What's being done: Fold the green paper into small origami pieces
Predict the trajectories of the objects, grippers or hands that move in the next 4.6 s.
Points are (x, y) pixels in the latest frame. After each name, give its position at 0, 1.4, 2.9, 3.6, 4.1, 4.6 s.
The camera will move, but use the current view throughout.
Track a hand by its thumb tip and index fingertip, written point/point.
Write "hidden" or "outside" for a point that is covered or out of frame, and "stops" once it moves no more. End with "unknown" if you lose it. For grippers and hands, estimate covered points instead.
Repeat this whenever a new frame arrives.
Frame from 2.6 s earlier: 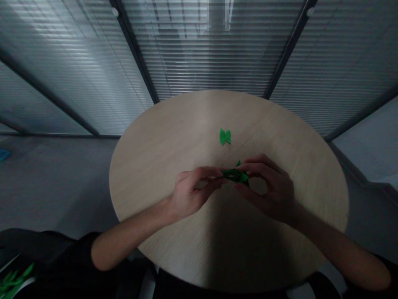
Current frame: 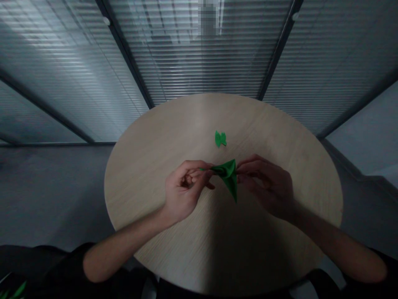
left hand: (212, 172)/(210, 170) (210, 171)/(210, 171) (215, 184)/(217, 180) (228, 193)/(224, 183) (227, 191)/(228, 183) (224, 190)/(228, 182)
right hand: (240, 177)/(236, 177) (233, 185)/(231, 168) (234, 186)/(232, 179) stops

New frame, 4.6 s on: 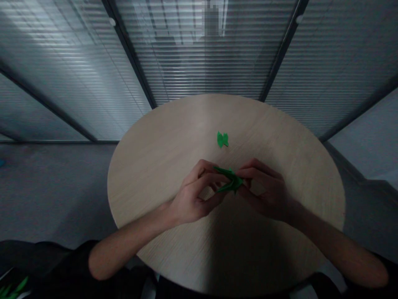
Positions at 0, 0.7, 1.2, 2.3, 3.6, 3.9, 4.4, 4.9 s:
green origami paper with triangular folds: (233, 181) (231, 184) (228, 174) (224, 173) (224, 175) (225, 176) (225, 175) (230, 174)
left hand: (226, 191)/(230, 183) (229, 189)/(228, 175) (225, 180)/(217, 175) (227, 178)/(218, 167) (223, 178)/(220, 163) (221, 177)/(221, 167) (224, 169)/(223, 175) (224, 184)/(218, 156)
right hand: (237, 184)/(234, 181) (234, 185)/(230, 185) (231, 188)/(231, 172) (234, 175)/(234, 178) (233, 170)/(229, 168) (234, 171)/(228, 167) (229, 176)/(232, 178) (243, 179)/(231, 167)

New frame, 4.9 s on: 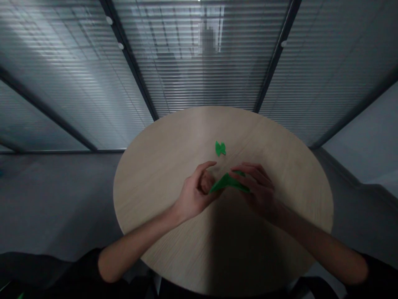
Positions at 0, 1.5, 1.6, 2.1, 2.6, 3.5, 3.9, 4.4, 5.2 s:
left hand: (222, 190)/(216, 164) (211, 185)/(214, 179) (214, 188)/(216, 182) (211, 169)/(221, 184) (226, 185)/(219, 176) (218, 192)/(221, 179) (216, 185)/(219, 183) (210, 180)/(216, 176) (219, 194)/(225, 181)
right hand: (238, 185)/(227, 174) (239, 170)/(229, 175) (234, 175)/(226, 176) (231, 178)/(228, 179) (228, 182)/(227, 178) (233, 177)/(237, 173) (238, 174)/(242, 176) (239, 177)/(240, 173) (230, 176)/(232, 178)

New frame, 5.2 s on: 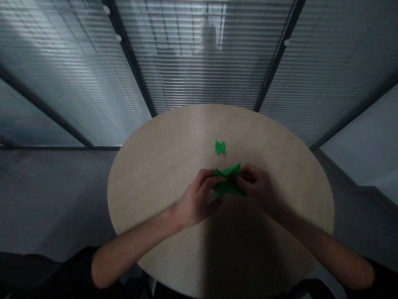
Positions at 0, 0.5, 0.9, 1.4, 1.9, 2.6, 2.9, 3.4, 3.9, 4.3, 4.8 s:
green origami paper with triangular folds: (229, 180) (229, 181) (226, 179) (228, 179) (226, 176) (228, 181) (228, 184) (227, 185) (227, 187) (228, 188) (229, 192)
left hand: (218, 195)/(225, 182) (219, 193)/(224, 178) (216, 189)/(222, 175) (215, 186)/(223, 176) (211, 185)/(222, 177) (214, 188)/(223, 186) (216, 191)/(223, 187) (219, 190)/(221, 184) (221, 191)/(223, 187) (221, 192)/(225, 190) (223, 196)/(227, 195)
right hand: (230, 176)/(232, 178) (234, 172)/(238, 182) (235, 178)/(236, 175) (238, 180)/(239, 180) (235, 183)/(231, 182) (234, 188)/(231, 184) (233, 190)/(230, 187) (230, 190)/(229, 188) (230, 191)/(229, 191) (231, 191)/(229, 192) (232, 193)/(231, 198)

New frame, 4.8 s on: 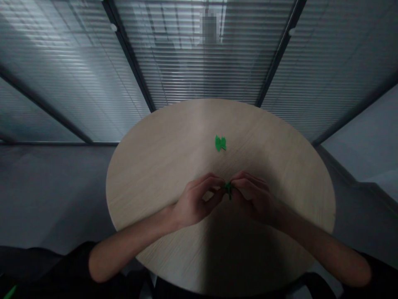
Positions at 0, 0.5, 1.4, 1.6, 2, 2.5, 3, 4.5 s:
green origami paper with triangular folds: (229, 189) (229, 191) (226, 184) (226, 184) (227, 182) (229, 181) (225, 177) (227, 184)
left hand: (223, 192)/(227, 191) (223, 193)/(227, 193) (223, 191)/(224, 185) (226, 192)/(226, 187) (227, 192)/(225, 193) (225, 185)/(225, 194) (228, 183)/(222, 192) (235, 192)/(234, 202)
right hand: (232, 190)/(230, 195) (232, 190)/(230, 193) (227, 184)/(228, 184) (228, 183)/(228, 187) (229, 182)/(230, 186) (229, 180)/(230, 184) (226, 179)/(226, 187) (226, 181)/(232, 191)

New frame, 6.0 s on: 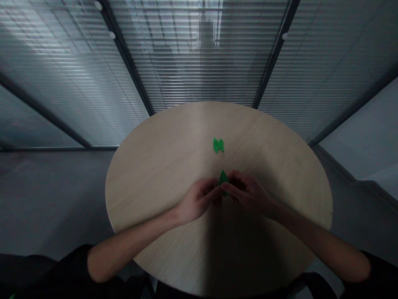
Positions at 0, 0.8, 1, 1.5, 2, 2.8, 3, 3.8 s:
left hand: (227, 186)/(222, 198) (222, 183)/(216, 175) (220, 183)/(216, 177) (220, 184)/(220, 183) (224, 185)/(217, 185) (219, 183)/(216, 178) (218, 182)/(215, 179) (219, 185)/(220, 182)

